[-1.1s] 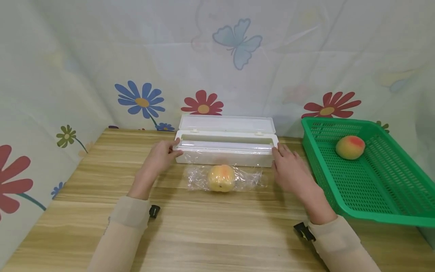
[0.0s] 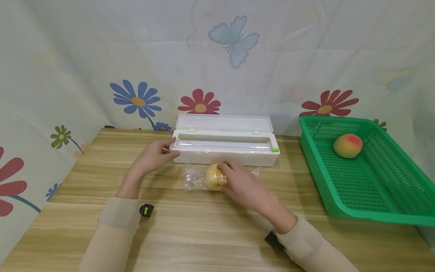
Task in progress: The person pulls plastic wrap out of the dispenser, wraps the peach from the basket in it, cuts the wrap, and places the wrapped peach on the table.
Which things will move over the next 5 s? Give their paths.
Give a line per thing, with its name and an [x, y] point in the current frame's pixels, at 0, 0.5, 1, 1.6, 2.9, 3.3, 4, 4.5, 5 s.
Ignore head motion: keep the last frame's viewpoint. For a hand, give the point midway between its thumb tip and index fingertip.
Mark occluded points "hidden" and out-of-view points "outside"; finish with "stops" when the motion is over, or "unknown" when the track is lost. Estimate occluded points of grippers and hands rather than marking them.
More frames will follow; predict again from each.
yellow and red peach: [215, 177] [217, 179] [222, 184] [223, 190] [223, 184] [223, 185] [228, 175] [229, 168] [229, 163]
sheet of clear plastic wrap: [209, 177] [210, 179] [214, 183] [223, 189] [223, 184] [222, 186] [229, 175] [231, 169] [230, 163]
left hand: [183, 145] [181, 142] [200, 150] [223, 186] [224, 177] [223, 176] [224, 165] [225, 161] [221, 157]
right hand: [222, 177] [225, 176] [229, 179] [228, 181] [228, 184] [228, 185] [231, 180] [228, 171] [230, 164]

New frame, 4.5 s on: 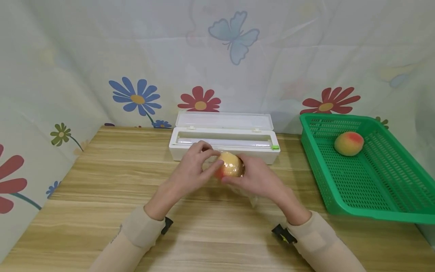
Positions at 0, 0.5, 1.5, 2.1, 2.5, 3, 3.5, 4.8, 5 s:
yellow and red peach: [229, 166] [229, 161] [225, 157] [224, 158] [223, 161] [221, 164] [215, 160] [211, 156] [212, 156]
sheet of clear plastic wrap: [230, 167] [230, 161] [227, 157] [226, 159] [226, 161] [223, 164] [226, 162] [226, 155] [226, 155]
left hand: [225, 159] [221, 155] [225, 152] [226, 154] [226, 158] [223, 163] [217, 156] [212, 152] [212, 152]
right hand: [228, 169] [230, 162] [231, 160] [229, 161] [229, 164] [226, 165] [234, 164] [249, 155] [246, 153]

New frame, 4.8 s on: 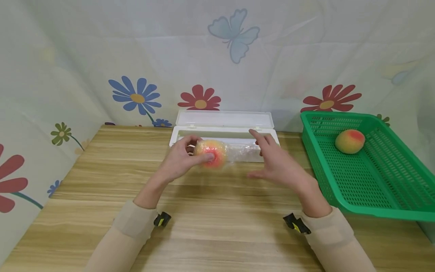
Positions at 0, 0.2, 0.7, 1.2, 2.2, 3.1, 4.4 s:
yellow and red peach: [211, 154] [212, 154] [213, 152] [214, 151] [220, 154] stops
left hand: [213, 150] [213, 150] [212, 148] [214, 147] [221, 151] [226, 153] [224, 155]
right hand: [250, 153] [247, 152] [257, 149] [240, 154] [240, 152] [231, 154] [231, 152]

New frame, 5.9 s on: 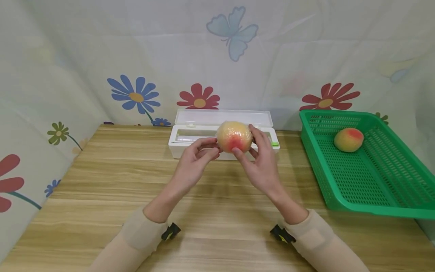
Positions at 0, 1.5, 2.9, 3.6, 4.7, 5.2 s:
yellow and red peach: [235, 138] [233, 154] [230, 153] [214, 153] [135, 132] [111, 142]
sheet of clear plastic wrap: [235, 138] [232, 153] [230, 152] [214, 153] [135, 132] [111, 143]
left hand: [221, 145] [228, 149] [233, 158] [221, 154] [142, 129] [118, 139]
right hand: [242, 137] [233, 153] [230, 151] [229, 157] [246, 152] [249, 151]

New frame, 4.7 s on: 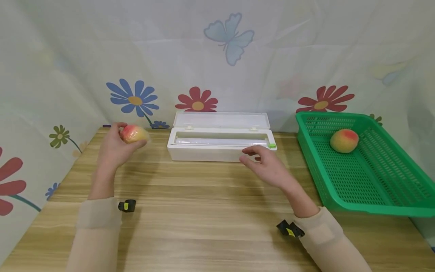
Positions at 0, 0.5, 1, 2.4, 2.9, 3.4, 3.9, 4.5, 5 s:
yellow and red peach: [134, 135] [110, 145] [107, 151] [102, 155] stops
sheet of clear plastic wrap: [134, 135] [111, 146] [108, 152] [103, 156] stops
left hand: [141, 132] [117, 142] [113, 147] [186, 138] [192, 140] [191, 138] [190, 136] [188, 131] [188, 129]
right hand: [244, 154] [247, 152] [251, 148] [258, 145] [257, 147] [258, 145] [259, 143] [261, 137] [261, 134]

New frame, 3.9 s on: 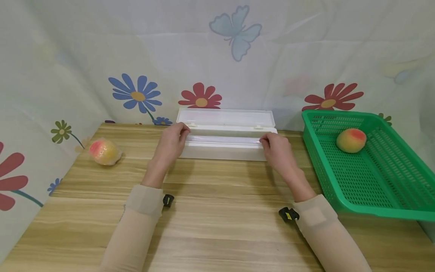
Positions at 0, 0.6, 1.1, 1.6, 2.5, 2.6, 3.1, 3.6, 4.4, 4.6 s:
clear plastic wrap on a roll: [224, 138] [224, 137] [224, 135] [224, 135] [225, 135] [225, 135] [226, 133] [227, 131] stops
left hand: [194, 133] [191, 128] [192, 126] [192, 130] [192, 129] [192, 129] [190, 126] [189, 124] [186, 120] [186, 120]
right hand: [264, 141] [266, 135] [265, 132] [264, 135] [268, 136] [268, 134] [270, 130] [272, 128] [274, 126] [275, 126]

